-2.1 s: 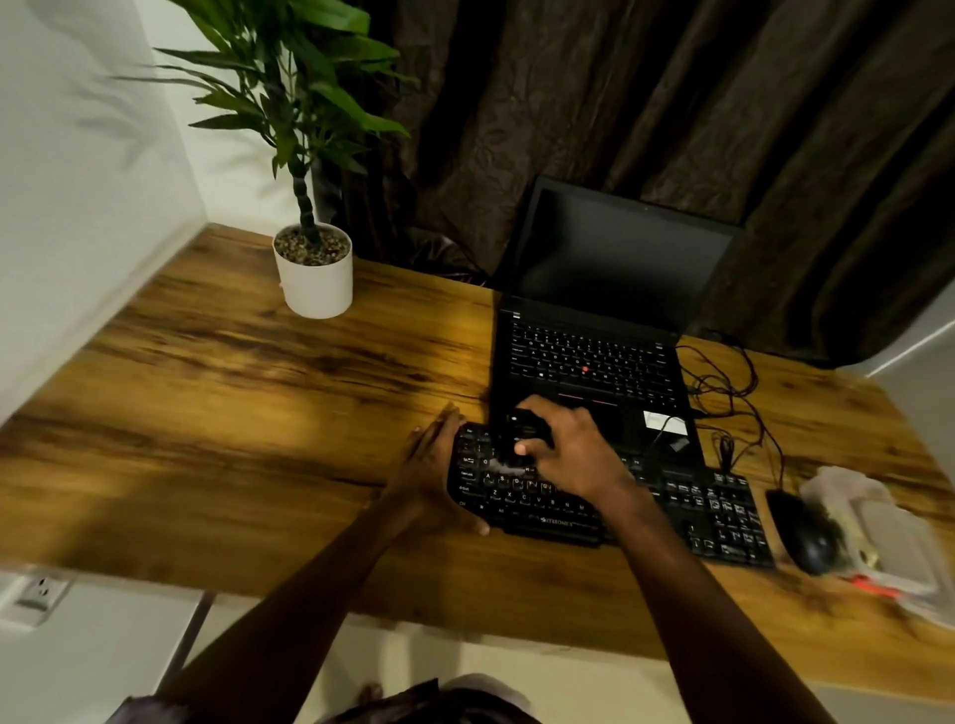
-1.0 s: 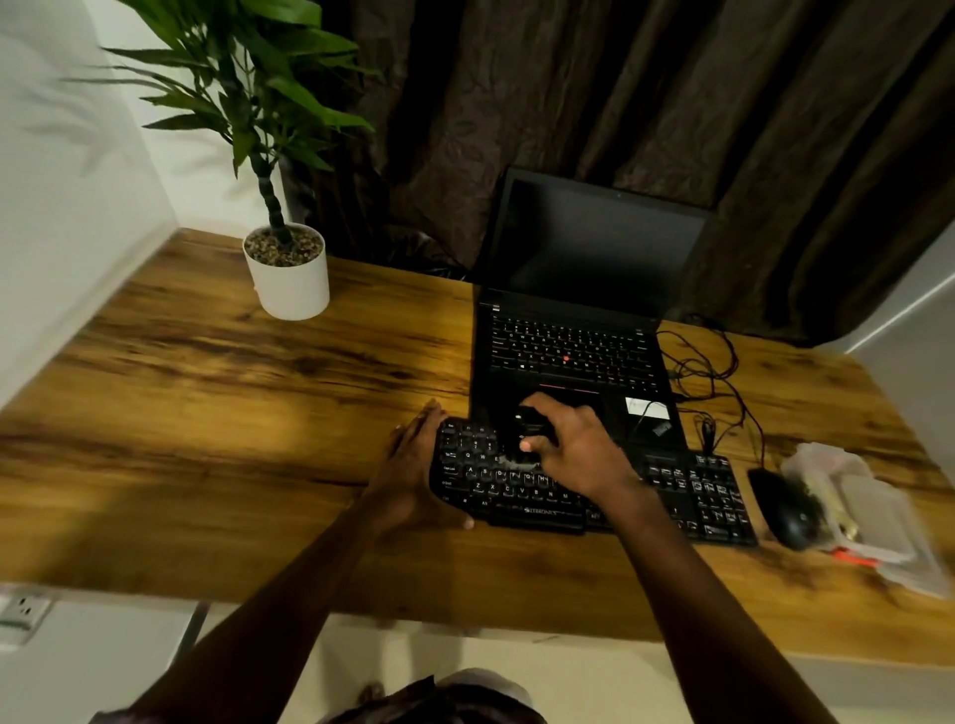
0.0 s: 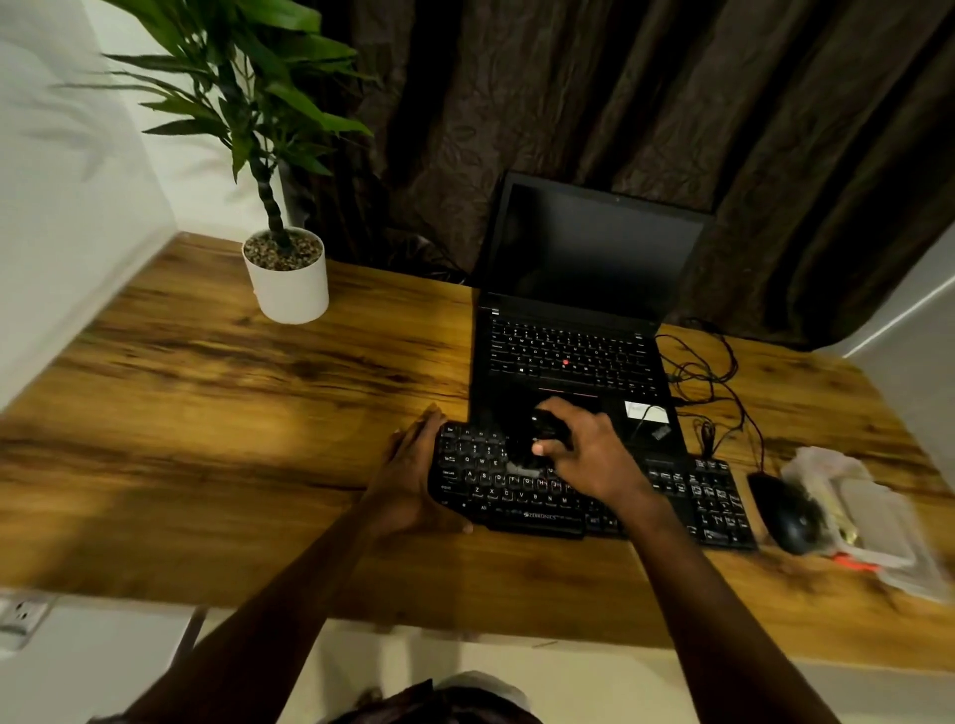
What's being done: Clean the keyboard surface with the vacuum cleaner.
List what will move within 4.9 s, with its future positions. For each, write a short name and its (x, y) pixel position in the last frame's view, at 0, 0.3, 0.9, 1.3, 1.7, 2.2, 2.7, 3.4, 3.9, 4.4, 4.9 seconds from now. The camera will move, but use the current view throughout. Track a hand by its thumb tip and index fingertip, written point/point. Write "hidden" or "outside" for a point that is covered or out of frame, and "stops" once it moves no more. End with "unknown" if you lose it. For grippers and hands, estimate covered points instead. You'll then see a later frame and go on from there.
small black handheld vacuum cleaner: (539, 436) (536, 435) (577, 437) (573, 433) (581, 439) (612, 445) (627, 447) (660, 450) (656, 456) (636, 461) (615, 461)
right hand: (536, 445)/(530, 412) (535, 446)/(531, 415) (575, 450)/(567, 417) (574, 449)/(564, 416) (582, 450)/(572, 423) (612, 457)/(602, 430) (625, 462)/(617, 427) (657, 466)/(650, 431) (648, 470)/(644, 435) (636, 475)/(629, 440) (609, 475)/(602, 440)

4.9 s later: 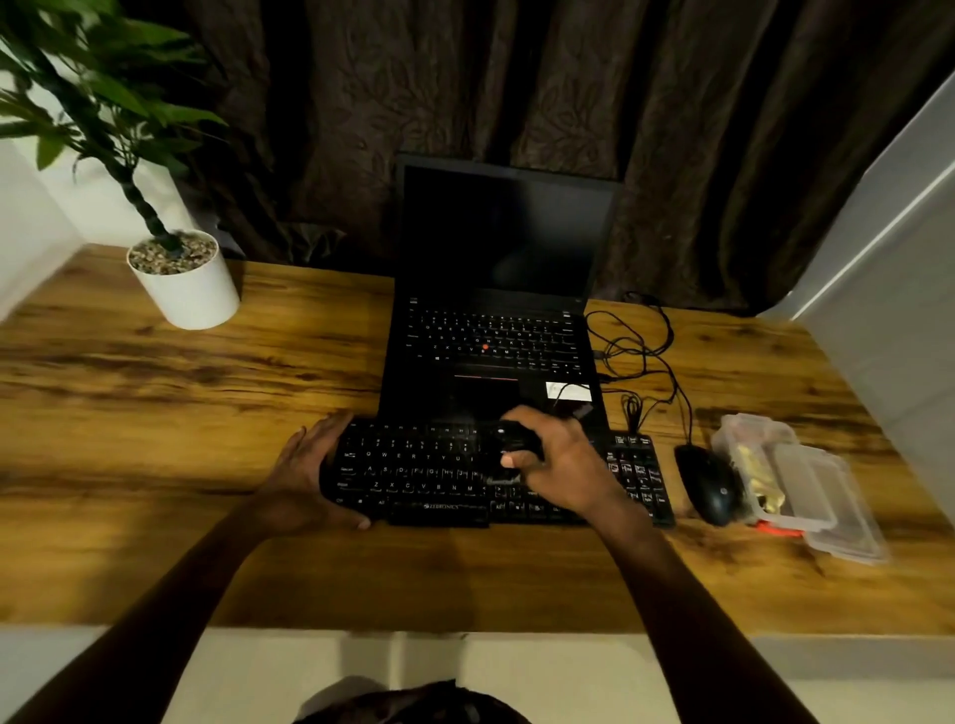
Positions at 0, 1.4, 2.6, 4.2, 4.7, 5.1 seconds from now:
small black handheld vacuum cleaner: (510, 445) (455, 444) (432, 441) (380, 439) (381, 449) (375, 451)
right hand: (506, 460)/(496, 424) (449, 457)/(442, 423) (428, 453)/(423, 421) (380, 451)/(366, 423) (380, 462)/(366, 432) (373, 463)/(357, 435)

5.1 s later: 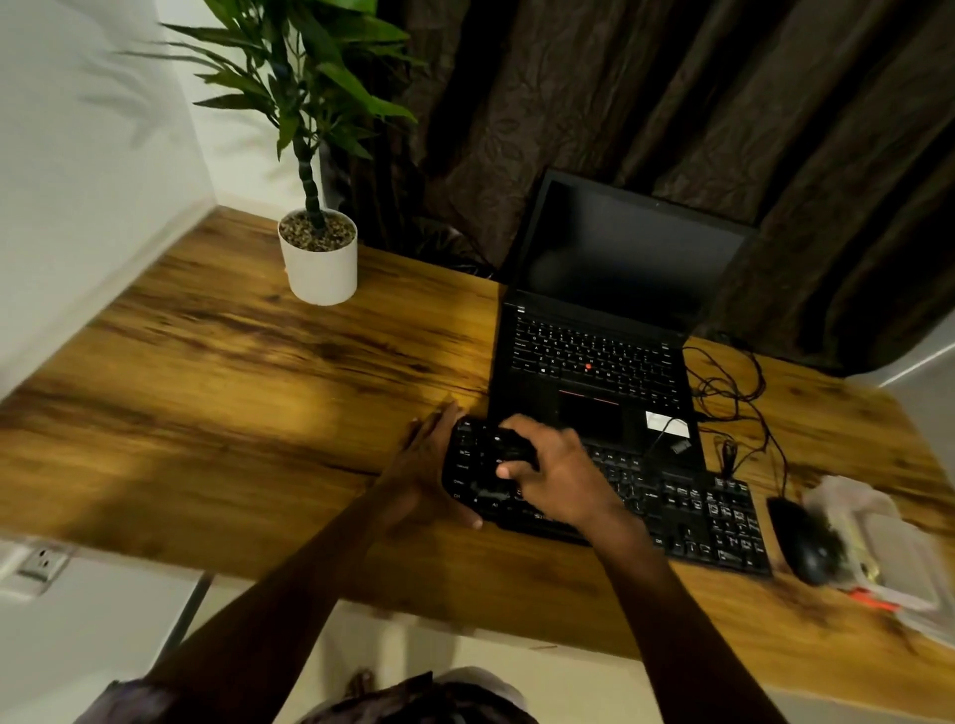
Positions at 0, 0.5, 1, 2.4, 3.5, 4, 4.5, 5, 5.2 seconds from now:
small black handheld vacuum cleaner: (506, 455) (529, 458) (555, 462) (594, 471) (664, 490) (669, 495) (671, 500) (661, 505) (688, 511)
right hand: (501, 467)/(491, 437) (526, 470)/(519, 439) (556, 478)/(546, 446) (592, 486)/(589, 456) (659, 505)/(658, 468) (662, 505)/(659, 471) (670, 514)/(666, 473) (654, 522)/(649, 477) (681, 529)/(675, 475)

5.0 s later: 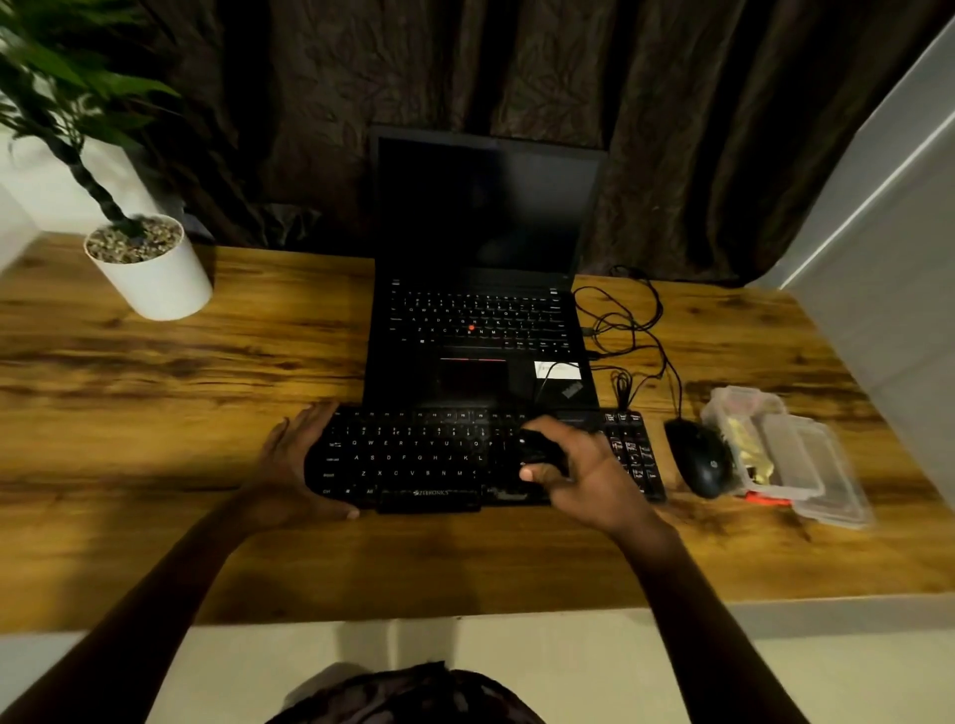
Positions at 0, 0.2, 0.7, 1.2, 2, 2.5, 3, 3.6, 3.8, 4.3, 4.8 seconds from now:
small black handheld vacuum cleaner: (528, 457) (559, 456) (523, 452) (476, 454) (416, 464) (384, 463) (341, 458) (398, 454) (404, 452) (467, 458) (513, 469)
left hand: (354, 513)/(337, 401) (354, 515)/(336, 401) (354, 512)/(335, 403) (354, 514)/(329, 398) (353, 520)/(328, 395) (359, 516)/(317, 392) (358, 509)/(319, 392) (360, 516)/(320, 394) (358, 517)/(320, 396) (442, 520)/(435, 431) (457, 508)/(457, 452)
right hand: (524, 475)/(513, 431) (556, 476)/(543, 423) (520, 469)/(510, 418) (464, 472)/(462, 441) (405, 477)/(401, 447) (380, 477)/(370, 446) (328, 476)/(325, 434) (394, 471)/(383, 428) (403, 470)/(391, 435) (464, 472)/(457, 440) (509, 483)/(498, 448)

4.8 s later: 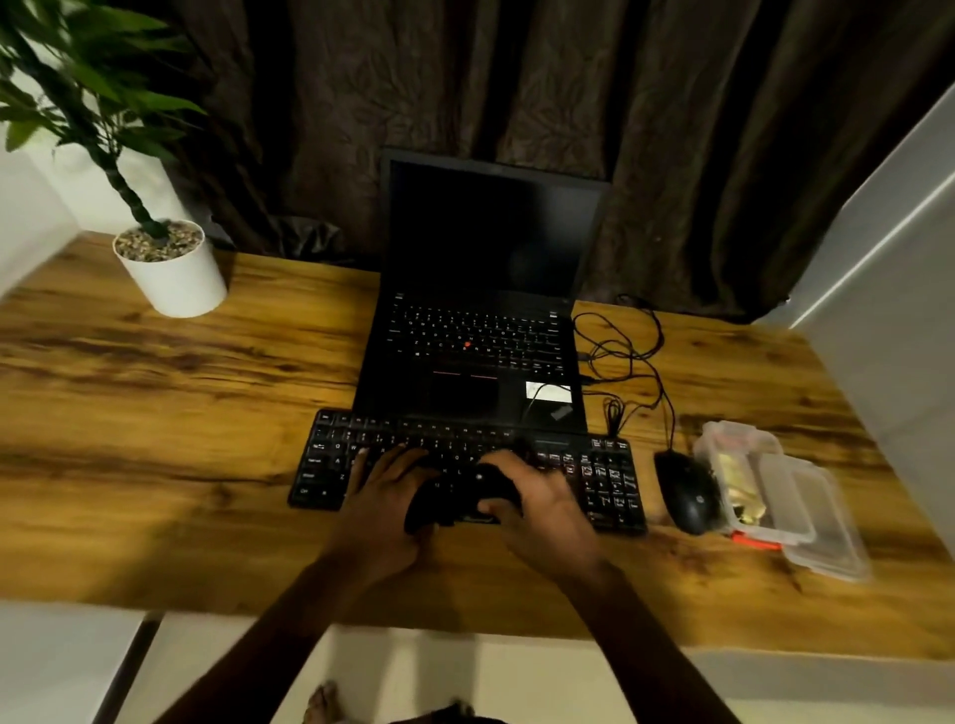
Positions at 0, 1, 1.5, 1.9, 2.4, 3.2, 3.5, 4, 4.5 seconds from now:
small black handheld vacuum cleaner: (486, 484) (543, 435) (554, 419) (560, 420) (566, 425) (581, 425) (563, 424) (568, 434) (568, 435)
left hand: (432, 519)/(438, 464) (485, 517)/(480, 479) stops
right hand: (481, 497)/(473, 461) (546, 443)/(540, 406) (553, 428)/(545, 392) (555, 433)/(547, 394) (566, 435)/(560, 399) (581, 438)/(572, 400) (561, 439)/(553, 402) (563, 447)/(554, 410) (568, 448)/(556, 412)

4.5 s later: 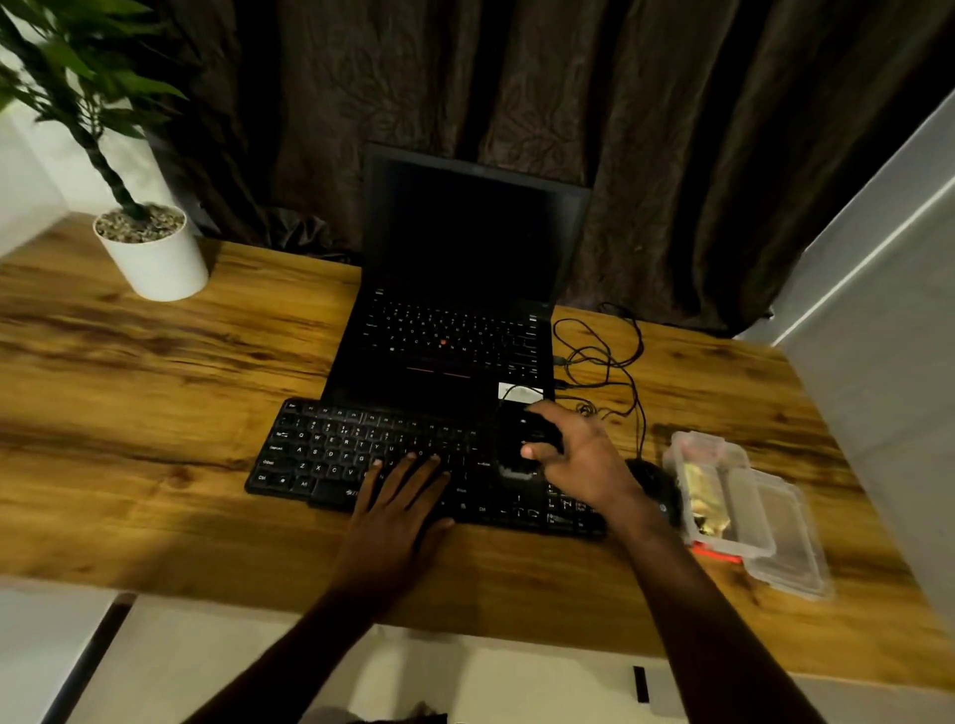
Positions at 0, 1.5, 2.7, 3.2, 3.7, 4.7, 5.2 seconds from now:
small black handheld vacuum cleaner: (530, 436) (560, 442) (526, 471) (526, 481) (535, 485) (524, 433) (523, 424)
right hand: (529, 449)/(519, 413) (558, 455)/(550, 417) (509, 489)/(507, 443) (516, 495)/(512, 447) (532, 496)/(527, 449) (524, 443)/(519, 410) (523, 431)/(518, 397)

